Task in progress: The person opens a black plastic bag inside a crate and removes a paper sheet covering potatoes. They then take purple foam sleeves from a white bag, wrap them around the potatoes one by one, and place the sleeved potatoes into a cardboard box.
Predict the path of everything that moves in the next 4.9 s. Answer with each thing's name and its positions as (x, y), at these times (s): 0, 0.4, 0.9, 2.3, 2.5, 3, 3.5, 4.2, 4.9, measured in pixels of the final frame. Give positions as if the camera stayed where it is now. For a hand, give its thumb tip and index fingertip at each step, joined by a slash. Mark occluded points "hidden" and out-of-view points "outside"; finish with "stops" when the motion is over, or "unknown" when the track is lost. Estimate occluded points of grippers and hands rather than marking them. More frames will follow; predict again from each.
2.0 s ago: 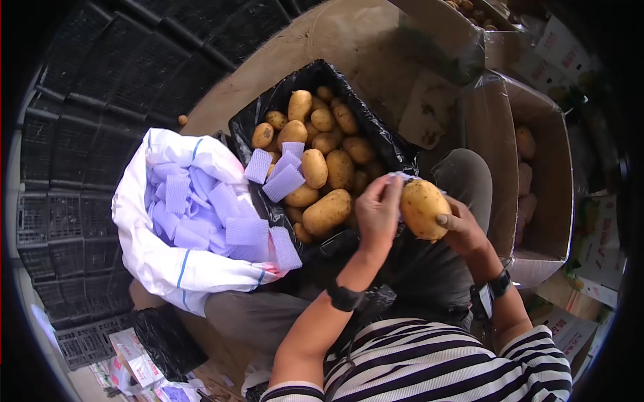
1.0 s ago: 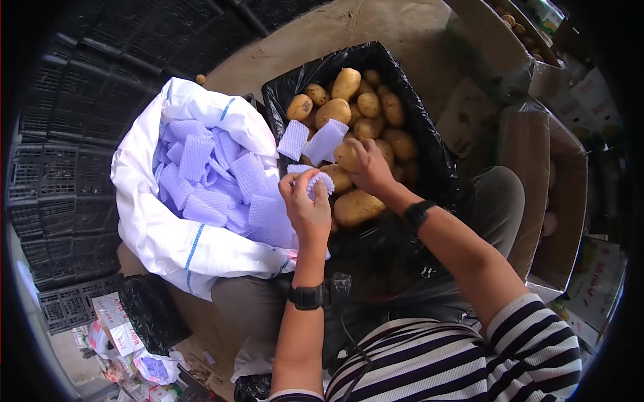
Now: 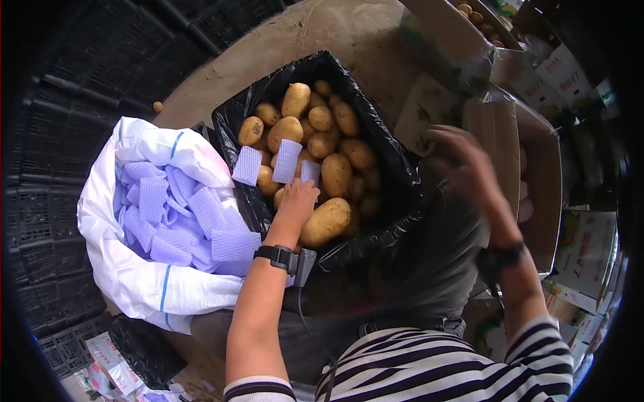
yellow potato: (321, 145) (320, 141) (426, 213) hidden hidden hidden hidden hidden hidden
purple foam sleeve: (310, 173) (280, 194) (417, 215) hidden hidden hidden hidden hidden hidden
yellow potato: (321, 118) (321, 118) (321, 118) (401, 206) (470, 202) hidden hidden hidden hidden
purple foam sleeve: (287, 161) (287, 161) (287, 161) (383, 203) (472, 202) hidden hidden hidden hidden
oblong yellow potato: (345, 119) (345, 119) (345, 119) (345, 119) (345, 119) (336, 113) (338, 145) (471, 214) hidden
purple foam sleeve: (247, 166) (247, 166) (247, 166) (247, 166) (247, 166) (247, 165) (263, 182) (473, 225) hidden
purple foam sleeve: (235, 246) (235, 246) (235, 246) (235, 246) (235, 246) (235, 246) (235, 246) (235, 246) (213, 245)
left hand: (308, 202)/(315, 195) (285, 205)/(284, 192) (397, 195)/(398, 197) (373, 190)/(376, 188) (440, 218)/(435, 203) (250, 174)/(255, 169) (259, 188)/(255, 170) (463, 276)/(473, 263) (230, 247)/(213, 234)
right hand: (440, 165)/(436, 132) (319, 152)/(310, 127) (450, 218)/(425, 202) (415, 202)/(395, 191) (469, 213)/(482, 189) (332, 127)/(328, 108) (337, 161)/(335, 137) (481, 244)/(498, 222) (296, 213)/(285, 184)

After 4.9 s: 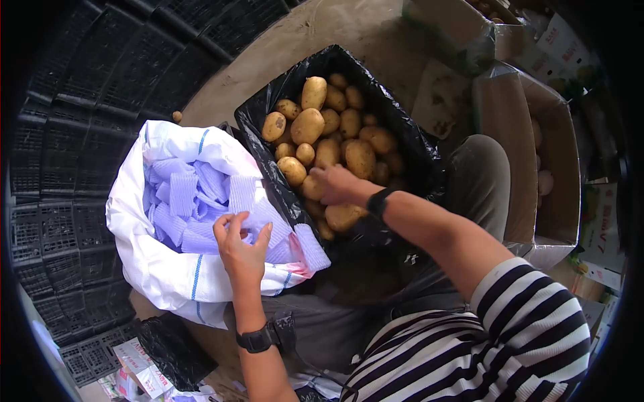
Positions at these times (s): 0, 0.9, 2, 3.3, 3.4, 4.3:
yellow potato: (315, 186) (543, 198) hidden hidden hidden hidden
purple foam sleeve: (248, 229) (545, 199) hidden hidden hidden hidden
yellow potato: (327, 154) (327, 154) (313, 160) hidden hidden hidden
purple foam sleeve: (311, 247) hidden (266, 217) hidden hidden hidden
yellow potato: (292, 171) (292, 171) (292, 171) (303, 190) (304, 188) (530, 186)
purple foam sleeve: hidden hidden hidden (232, 218) (236, 217) (532, 185)
left hand: (265, 229)/(248, 217) (413, 253)/(427, 225) (261, 228)/(259, 209) (234, 214)/(229, 206) (237, 211)/(232, 203) (378, 229)/(370, 204)
right hand: (328, 198)/(314, 170) (547, 203)/(551, 192) (321, 171)/(311, 156) (310, 204)/(305, 183) (310, 207)/(308, 186) (533, 190)/(529, 174)

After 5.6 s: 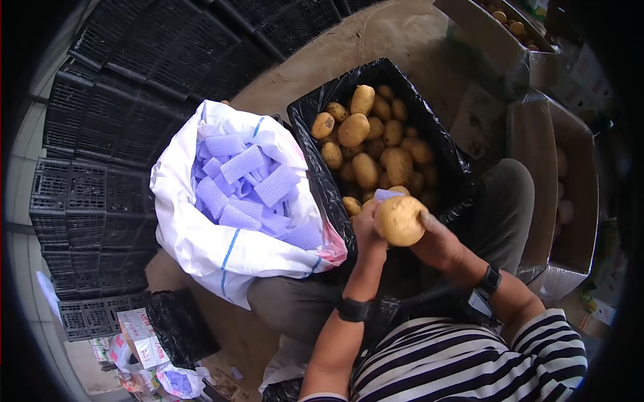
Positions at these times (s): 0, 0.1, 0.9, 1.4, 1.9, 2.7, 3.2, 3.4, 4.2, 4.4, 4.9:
yellow potato: (401, 220) (422, 214) hidden hidden hidden hidden hidden hidden hidden hidden hidden
purple foam sleeve: (386, 196) (403, 213) hidden hidden hidden hidden hidden hidden hidden hidden hidden
yellow potato: (364, 171) (364, 171) (354, 165) (344, 160) (386, 197) hidden hidden hidden hidden hidden hidden
purple foam sleeve: hidden hidden (289, 184) (300, 181) (359, 195) hidden hidden hidden hidden hidden hidden
large yellow potato: (353, 130) (353, 130) (353, 130) (353, 130) (353, 130) (353, 130) (353, 130) (353, 130) (365, 166) (395, 193) (474, 199)
purple foam sleeve: hidden hidden hidden hidden hidden hidden hidden hidden (281, 167) (363, 180) (478, 201)
left hand: (385, 201)/(389, 199) (394, 201)/(394, 199) (305, 183)/(283, 173) (308, 181)/(301, 167) (351, 182)/(354, 178) unknown
right hand: (427, 212)/(391, 203) (432, 216)/(419, 201) (353, 168)/(344, 149) (339, 166)/(335, 156) (395, 197)/(376, 188) unknown

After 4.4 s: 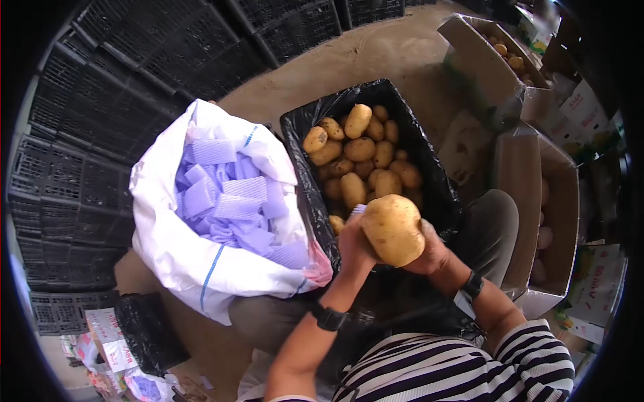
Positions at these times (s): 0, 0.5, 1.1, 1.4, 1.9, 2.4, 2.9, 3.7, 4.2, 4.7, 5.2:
large yellow potato: (393, 230) (466, 235) (539, 267) hidden hidden hidden hidden hidden hidden hidden hidden
purple foam sleeve: (359, 212) (470, 237) (540, 267) hidden hidden hidden hidden hidden hidden hidden hidden
oblong yellow potato: (357, 121) (357, 121) (357, 121) (357, 121) (356, 125) (415, 247) (496, 243) hidden hidden hidden hidden
purple foam sleeve: hidden hidden hidden hidden (292, 201) (389, 212) (500, 245) hidden hidden hidden hidden
yellow potato: (359, 149) (359, 149) (359, 149) (359, 149) (359, 149) (359, 149) (359, 149) (359, 149) (357, 151) (429, 240) (536, 243)
purple foam sleeve: hidden hidden hidden hidden hidden hidden hidden (310, 193) (295, 193) (413, 224) (537, 242)
left hand: (374, 224)/(375, 214) (259, 209)/(248, 194) (228, 216)/(218, 194) (304, 226)/(298, 199) (298, 215)/(298, 200) (394, 230)/(396, 217) (366, 225)/(376, 204) (327, 205)/(305, 189) (300, 198)/(298, 181) (407, 219)/(405, 218) (339, 228)/(348, 216)
right hand: (421, 221)/(379, 217) (484, 238)/(472, 227) (542, 274)/(544, 271) (441, 177)/(437, 158) (364, 124)/(353, 114) (442, 242)/(402, 238) (511, 253)/(508, 237) (466, 171)/(462, 157) (361, 160)/(361, 143) (439, 249)/(424, 227) (539, 241)/(541, 235)

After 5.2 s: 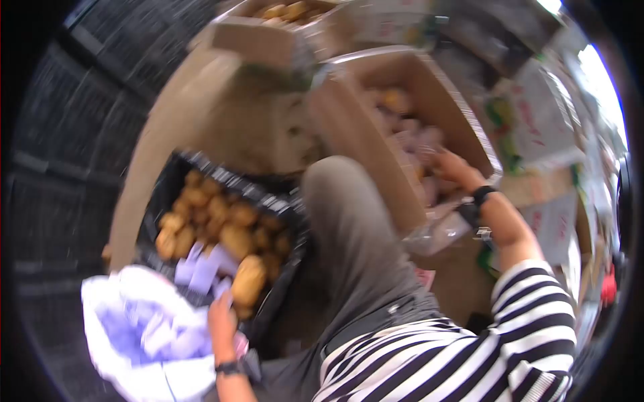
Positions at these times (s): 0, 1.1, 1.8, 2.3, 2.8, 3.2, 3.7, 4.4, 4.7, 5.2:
large yellow potato: hidden (173, 263) (300, 219) (397, 102) (393, 105) (389, 107) (381, 112) stops
purple foam sleeve: (222, 288) (176, 297) (294, 222) (402, 106) (397, 107) (391, 109) (381, 112) stops
yellow potato: hidden hidden hidden hidden (224, 212) (212, 222) (271, 273) hidden hidden hidden
purple foam sleeve: hidden hidden hidden (195, 272) (170, 315) (167, 307) (249, 272) hidden hidden hidden
yellow potato: hidden hidden hidden hidden hidden hidden hidden (170, 199) (180, 195) (184, 211)
purple foam sleeve: (223, 261) (223, 261) (223, 261) (223, 261) (223, 261) (223, 261) (223, 261) (219, 254) (215, 252) (204, 258)
left hand: (227, 310)/(227, 294) (191, 302)/(184, 293) (242, 260)/(222, 250) (206, 279)/(198, 274) (172, 322)/(160, 306) (175, 311)/(165, 304) (248, 269)/(249, 266) (234, 267)/(235, 258) (236, 268)/(229, 257) (212, 264)/(202, 254)
right hand: (432, 159)/(430, 151) (198, 250)/(197, 246) (311, 217)/(309, 200) (415, 114)/(411, 102) (227, 215)/(221, 216) (221, 226)/(211, 217) (270, 275)/(263, 260) (240, 176)/(235, 172) (202, 208)/(195, 198) (200, 218)/(187, 204)

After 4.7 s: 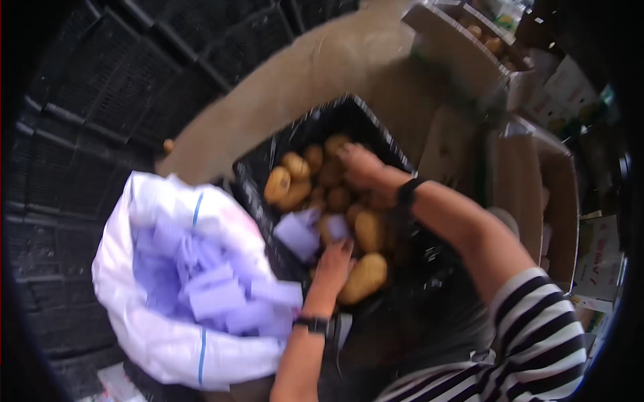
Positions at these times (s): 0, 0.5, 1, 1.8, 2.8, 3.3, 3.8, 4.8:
yellow potato: (338, 146) (332, 166) (432, 307) (583, 240) hidden hidden hidden hidden
purple foam sleeve: (337, 229) (334, 235) (368, 265) (576, 238) hidden hidden hidden hidden
large yellow potato: (326, 235) (326, 235) (326, 235) (326, 235) (313, 234) (375, 310) (428, 296) hidden
purple foam sleeve: (297, 236) (297, 236) (297, 236) (289, 233) (294, 289) (341, 286) (437, 299) hidden
very large yellow potato: (363, 278) (363, 278) (363, 278) (363, 278) (363, 278) (363, 278) (363, 278) (344, 277)
left hand: (352, 259)/(351, 244) (339, 247)/(333, 229) (378, 265)/(376, 256) (297, 255)/(300, 240) (302, 299)/(300, 279) (340, 292)/(341, 283) (341, 313)/(337, 305) (272, 289)/(273, 274)
right hand: (346, 173)/(341, 157) (337, 183)/(328, 158) (427, 284)/(392, 276) (570, 243)/(577, 234) (311, 244)/(310, 216) (391, 303)/(360, 303) (448, 293)/(438, 282) (364, 277)/(342, 258)

